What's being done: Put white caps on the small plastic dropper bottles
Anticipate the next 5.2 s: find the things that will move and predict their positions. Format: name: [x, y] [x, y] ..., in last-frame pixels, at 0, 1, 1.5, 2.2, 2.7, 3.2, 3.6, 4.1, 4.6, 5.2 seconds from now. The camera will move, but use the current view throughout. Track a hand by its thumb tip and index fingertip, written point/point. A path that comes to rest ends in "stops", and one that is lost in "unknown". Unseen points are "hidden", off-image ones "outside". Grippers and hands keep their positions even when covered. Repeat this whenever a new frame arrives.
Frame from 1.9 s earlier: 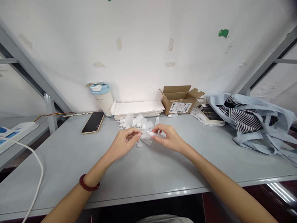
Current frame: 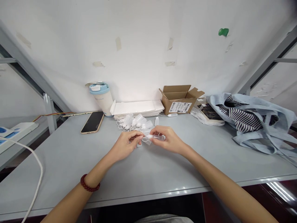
bunch of small translucent plastic bottles on a ring: [144, 137] [143, 137] [144, 136] [144, 136] [143, 136] [144, 136] [144, 136] [144, 136] [134, 136] [133, 136]
left hand: [143, 137]/[145, 140] [143, 139]/[146, 144] [143, 136]/[145, 137] [144, 137]/[142, 145] [144, 137]/[142, 145] [143, 135]/[141, 143] [144, 137]/[142, 144] [144, 136]/[142, 142] [126, 126]/[122, 134] [123, 121]/[123, 126]
right hand: [152, 139]/[151, 138] [151, 138]/[148, 139] [151, 136]/[148, 135] [150, 139]/[147, 137] [150, 139]/[147, 137] [150, 138]/[147, 135] [150, 139]/[146, 137] [149, 140]/[146, 136] [158, 127]/[154, 125] [156, 128]/[152, 123]

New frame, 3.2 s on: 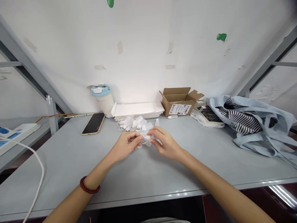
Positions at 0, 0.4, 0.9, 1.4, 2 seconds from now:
bunch of small translucent plastic bottles on a ring: [144, 138] [144, 138] [144, 138] [134, 137] [133, 137]
left hand: [143, 137]/[141, 145] [144, 139]/[142, 146] [144, 138]/[142, 144] [126, 128]/[122, 136] [123, 123]/[123, 128]
right hand: [151, 140]/[147, 137] [150, 141]/[147, 139] [149, 141]/[146, 138] [158, 129]/[154, 126] [156, 130]/[152, 125]

